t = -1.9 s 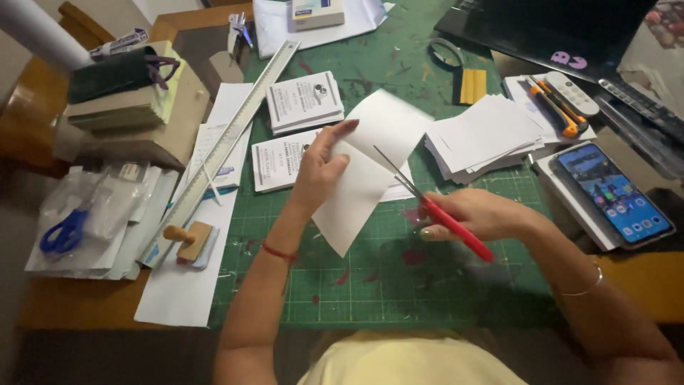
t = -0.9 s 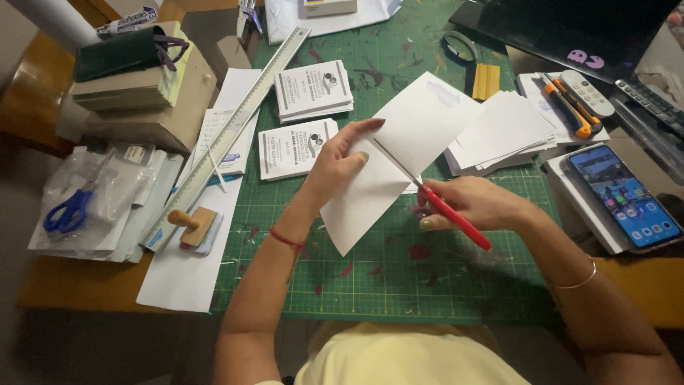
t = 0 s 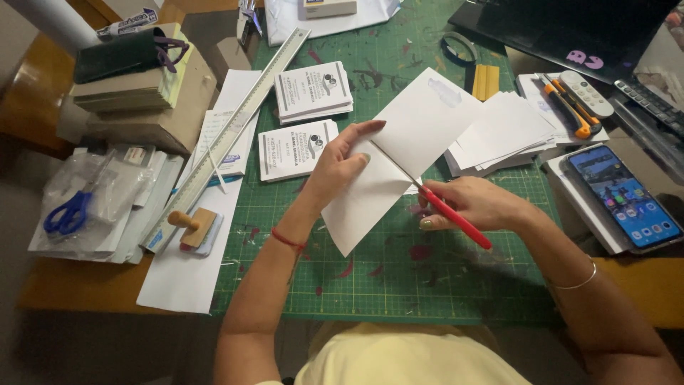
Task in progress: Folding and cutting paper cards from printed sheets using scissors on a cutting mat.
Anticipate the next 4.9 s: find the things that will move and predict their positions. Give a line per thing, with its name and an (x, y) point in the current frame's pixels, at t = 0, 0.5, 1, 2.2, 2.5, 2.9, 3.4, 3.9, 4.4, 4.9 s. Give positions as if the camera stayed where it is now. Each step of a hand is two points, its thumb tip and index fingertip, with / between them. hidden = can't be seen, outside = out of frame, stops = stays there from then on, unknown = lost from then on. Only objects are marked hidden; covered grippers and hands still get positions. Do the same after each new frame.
red-handled scissors: (426, 192) (428, 191) (428, 189) (435, 190) (432, 188) (478, 184) (614, 106) (562, 116) (563, 110) (569, 107)
white printed paper sheet: (379, 174) (381, 173) (380, 174) (385, 188) (382, 188) (372, 192) (432, 175) (425, 158) (459, 123) (517, 127)
white paper card: hidden hidden hidden hidden hidden (394, 129) (522, 112) (499, 131) (499, 135) hidden
left hand: (362, 164)/(382, 125) (362, 164)/(383, 123) (361, 165)/(382, 123) (367, 172)/(385, 128) (369, 172)/(387, 128) (354, 150)/(370, 108) (447, 134)/(481, 123) (436, 126)/(468, 123) (452, 96)/(486, 81) (496, 104)/(510, 76)
right hand: (417, 222)/(422, 211) (421, 213)/(427, 212) (423, 214)/(433, 215) (434, 212)/(435, 210) (436, 212)/(438, 209) (483, 203)/(471, 196) (600, 104)/(563, 110) (527, 127)/(528, 132) (525, 119)/(528, 116) (542, 131)/(564, 103)

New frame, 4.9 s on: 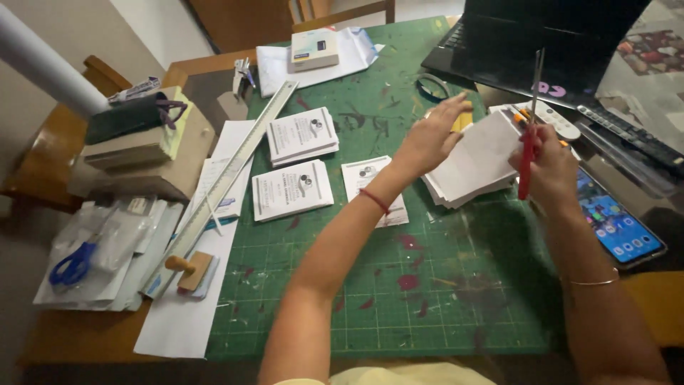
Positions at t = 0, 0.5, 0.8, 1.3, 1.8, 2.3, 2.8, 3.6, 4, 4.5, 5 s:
red-handled scissors: (530, 134) (524, 140) (520, 135) (513, 136) (501, 141) (491, 145) (477, 152) (455, 169) (428, 209) (444, 195) (497, 167)
white printed paper sheet: (476, 156) (434, 170) stops
white printed paper sheet: (372, 186) (372, 186) (372, 186) (372, 186) (372, 186) (359, 197) (361, 197) (359, 195) (360, 222) (370, 224) (387, 208)
left hand: (463, 136)/(472, 110) (403, 219)/(411, 185) (452, 381)/(541, 342) (401, 225)/(395, 177) (381, 219)/(374, 180) (380, 211)/(375, 180) (377, 205)/(375, 177) (354, 169)/(348, 152) (381, 188)/(374, 162) (390, 204)/(382, 186) (364, 198)/(377, 188)
right hand: (509, 156)/(526, 130) (522, 174)/(540, 137) (512, 159)/(533, 129) (506, 154)/(527, 129) (494, 158)/(513, 129) (485, 161)/(503, 130) (472, 166)/(485, 141) (432, 188)/(435, 170) (433, 216)/(417, 197) (436, 206)/(434, 186) (470, 171)/(477, 152)

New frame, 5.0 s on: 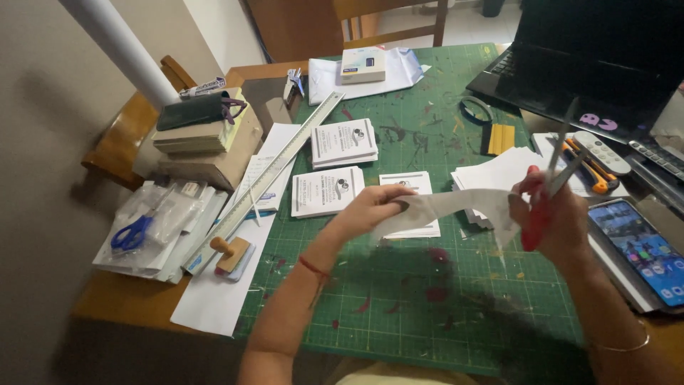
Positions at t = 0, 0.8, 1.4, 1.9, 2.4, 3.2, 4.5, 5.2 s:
red-handled scissors: (545, 192) (480, 235) (457, 228) (459, 228) (456, 228) (458, 228) (458, 222) (458, 221)
white printed paper sheet: (454, 205) (386, 178) (417, 186) (422, 185) (423, 189) (421, 193) (421, 189) (404, 200)
left hand: (405, 208)/(419, 200) (366, 171)/(379, 148) (380, 187)/(393, 156) (384, 190)/(397, 157) (385, 191)/(399, 160) (387, 193)/(402, 161) (387, 189)/(400, 158) (389, 179)/(396, 160)
right hand: (516, 194)/(525, 175) (483, 260)/(470, 247) (453, 255)/(454, 245) (449, 249)/(452, 242) (450, 255)/(454, 246) (450, 253)/(455, 246) (454, 244)/(457, 246) (457, 244)/(458, 244)

